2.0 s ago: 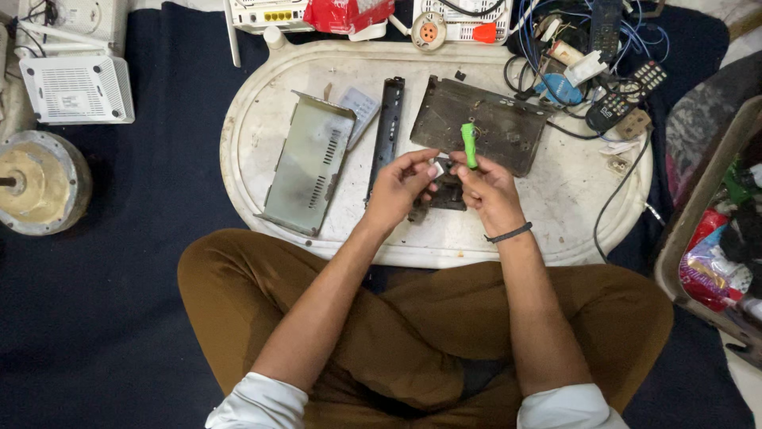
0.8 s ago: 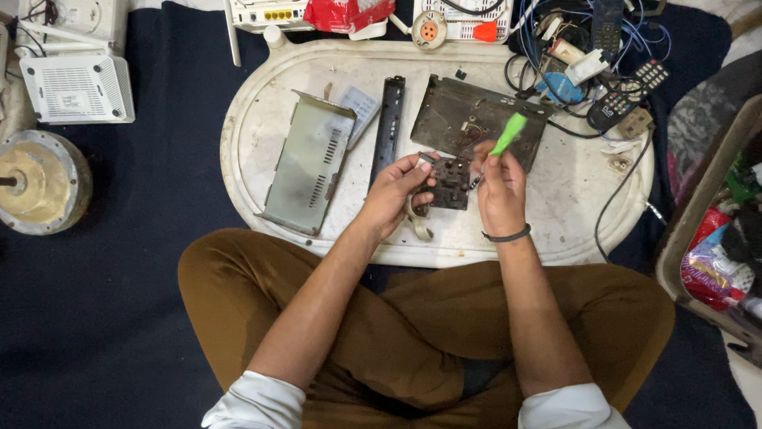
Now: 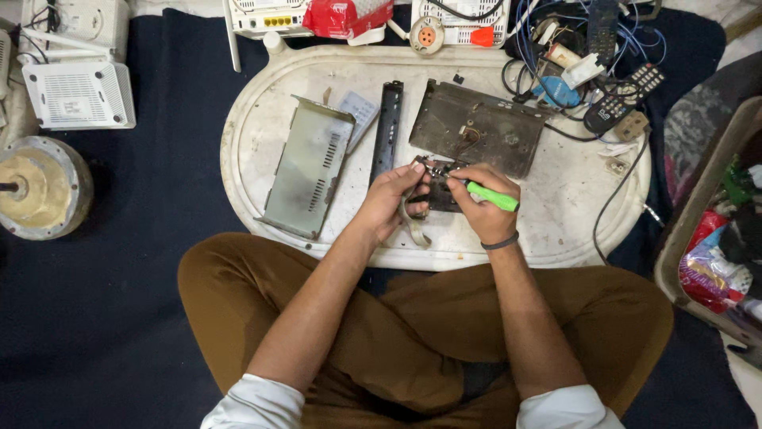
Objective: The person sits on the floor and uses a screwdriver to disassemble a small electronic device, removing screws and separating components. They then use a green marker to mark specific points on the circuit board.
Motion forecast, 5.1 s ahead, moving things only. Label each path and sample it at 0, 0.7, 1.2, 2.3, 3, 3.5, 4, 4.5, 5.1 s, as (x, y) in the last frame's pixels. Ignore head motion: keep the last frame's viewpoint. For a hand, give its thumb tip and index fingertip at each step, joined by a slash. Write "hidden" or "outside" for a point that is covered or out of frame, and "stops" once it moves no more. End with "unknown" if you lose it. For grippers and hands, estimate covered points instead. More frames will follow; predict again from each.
green-handled screwdriver: (480, 191) (491, 182) (490, 180) (495, 180) (492, 186) (494, 183) (491, 184) (492, 183) (490, 177)
white ribbon cable: (410, 222) (411, 213) (414, 209) (414, 233) (427, 234) (426, 234) (426, 237) (425, 237) (424, 230)
left hand: (418, 166)/(430, 171) (419, 165)/(429, 148) (419, 163)/(430, 158) (426, 180)/(437, 172) (427, 177)/(436, 167) (431, 178)/(439, 168) (429, 182)/(436, 174) (429, 177)/(437, 168) (428, 176)/(434, 167)
right hand: (450, 179)/(456, 171) (463, 173)/(467, 165) stops

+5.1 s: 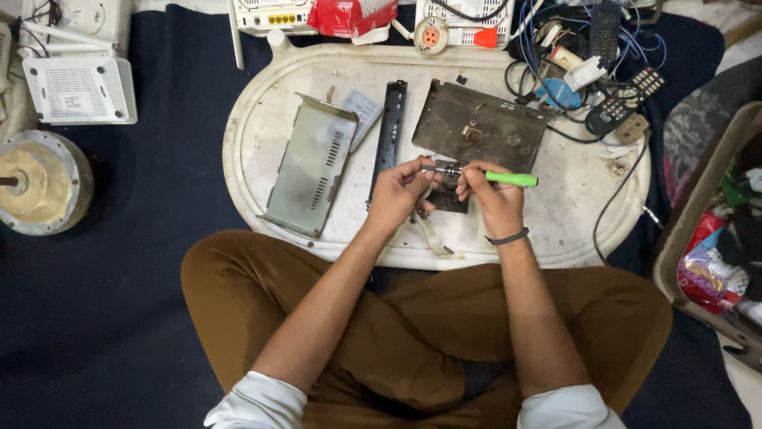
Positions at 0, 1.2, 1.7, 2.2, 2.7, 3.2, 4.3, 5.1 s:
green-handled screwdriver: (493, 178) (485, 153) (482, 180) (478, 183) (486, 187) (486, 186) (487, 183) (491, 181)
white ribbon cable: (426, 229) (409, 239) (410, 250) (413, 265) (415, 265) (418, 262) (417, 246) (428, 222)
small black electronic component: (427, 168) (424, 171) (438, 183) (454, 188) (460, 198) (459, 196) (456, 191) (453, 188)
small metal screwdriver bit: hidden (463, 110) (486, 146) (480, 157) (493, 166) (495, 163) (498, 157) (505, 153)
left hand: (431, 175)/(437, 166) (416, 170)/(438, 158) (433, 182)/(442, 154) (450, 197)/(458, 173) (451, 207)/(456, 192) (453, 206)/(455, 188) (451, 203)/(460, 182) (451, 204)/(459, 176)
right hand: (470, 173)/(464, 171) (502, 157)/(488, 134) (456, 192)/(459, 169) (463, 188)/(454, 184) (473, 197)/(458, 194) (473, 194)/(459, 192) (467, 192)/(458, 180) (465, 194)/(469, 183)

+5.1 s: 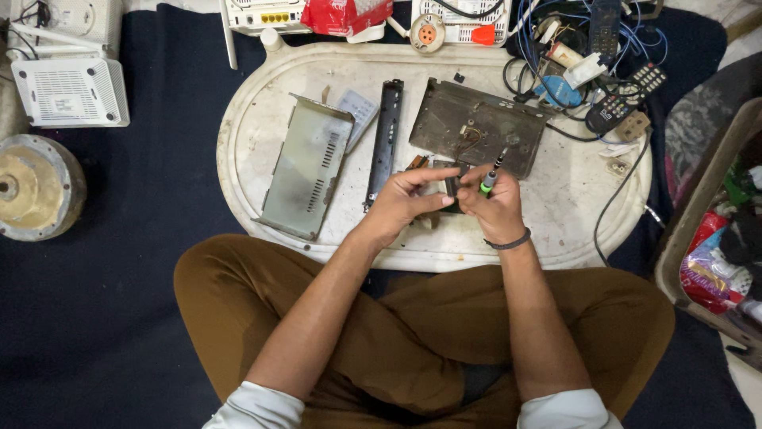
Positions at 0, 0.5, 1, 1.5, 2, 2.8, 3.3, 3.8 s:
green-handled screwdriver: (489, 180) (481, 177) (467, 190) (466, 194) (465, 200) (461, 196) stops
small black electronic component: (451, 187) (437, 170) (430, 167) (431, 174) (431, 185) (431, 179) stops
left hand: (449, 203)/(457, 175) (433, 179)/(438, 157) (424, 171)/(430, 154) (425, 176)/(432, 163) (427, 188)/(432, 176) (424, 183)/(428, 172) (424, 178)/(423, 166) (423, 182)/(421, 167)
right hand: (464, 193)/(468, 183) (488, 166)/(464, 161) (452, 183)/(446, 166) (452, 189)/(446, 178) (449, 199)/(443, 189) (446, 195)/(442, 182) (446, 189)/(441, 178) (445, 188)/(440, 174)

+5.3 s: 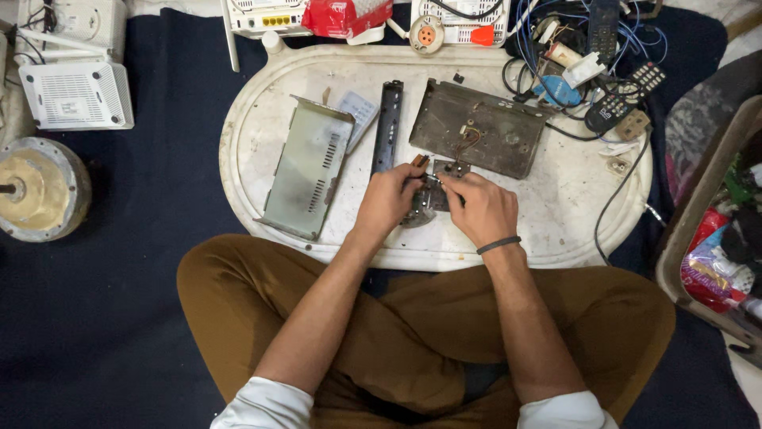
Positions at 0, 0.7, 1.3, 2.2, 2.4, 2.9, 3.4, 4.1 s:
green-handled screwdriver: (456, 194) (487, 174) (481, 174) (482, 179) (481, 180) (485, 190) (485, 202) hidden
clear plastic screwdriver bit case: (356, 117) (356, 117) (356, 117) (372, 106) (374, 102) (465, 150) (460, 172) (455, 162)
left hand: (419, 180)/(421, 169) (447, 194)/(439, 163) (377, 141)/(370, 96) (377, 125)/(350, 96) (397, 122)/(358, 93) (472, 182)/(446, 122) (443, 175)/(437, 169) (427, 166)/(432, 160)
right hand: (446, 186)/(440, 175) (472, 166)/(471, 152) (469, 165)/(469, 153) (465, 170)/(467, 158) (466, 170)/(466, 158) (481, 163)/(472, 163) (485, 157)/(469, 167) (439, 189)/(487, 132)

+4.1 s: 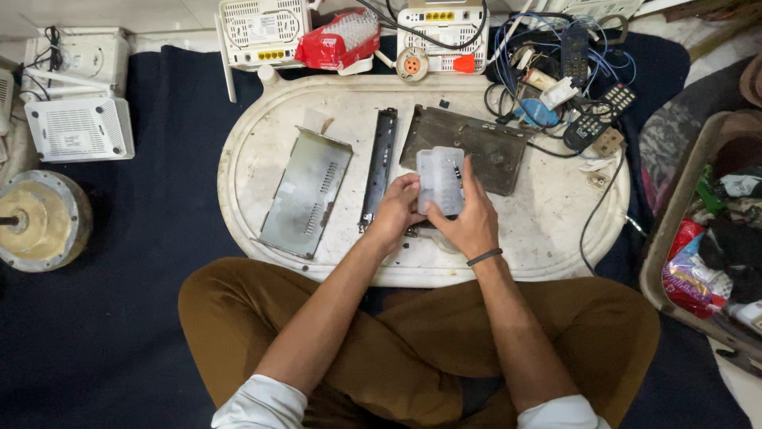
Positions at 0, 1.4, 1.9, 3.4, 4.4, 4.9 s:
green-handled screwdriver: hidden (483, 212) (477, 192) (475, 192) (465, 195) (452, 195)
clear plastic screwdriver bit case: (441, 181) (440, 175) (437, 173) (345, 154) (347, 173) (347, 173)
small metal screwdriver bit: hidden hidden hidden (471, 166) (457, 170) (435, 178)
left hand: (415, 185)/(421, 180) (405, 175)/(398, 160) (406, 174)/(397, 157) (311, 176)/(301, 157) (437, 198)/(436, 191) (427, 183)/(435, 171)
right hand: (427, 207)/(470, 152) (493, 170)/(483, 172) (457, 183)/(462, 178) (458, 182)/(461, 184) (446, 191)/(447, 189) (446, 191)/(444, 180)

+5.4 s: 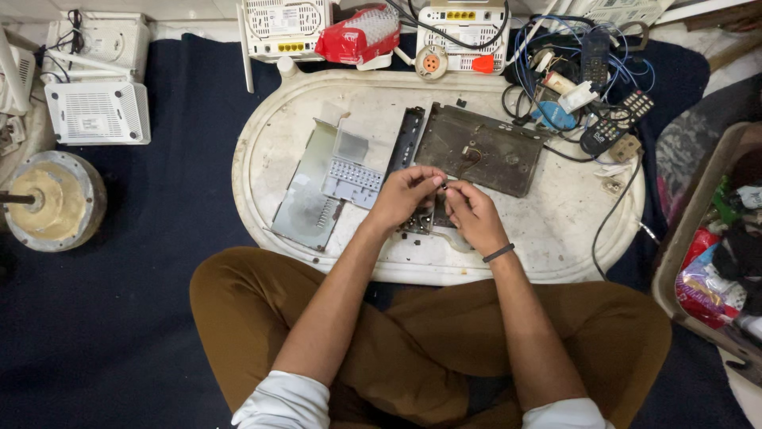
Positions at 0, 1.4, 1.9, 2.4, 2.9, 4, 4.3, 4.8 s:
left hand: (438, 180)/(444, 179) (437, 177)/(444, 173) (444, 182)/(448, 179) (428, 171)/(434, 166) (362, 184)/(361, 178) (372, 187)/(370, 182) (367, 182)/(368, 182) (372, 172)/(371, 168)

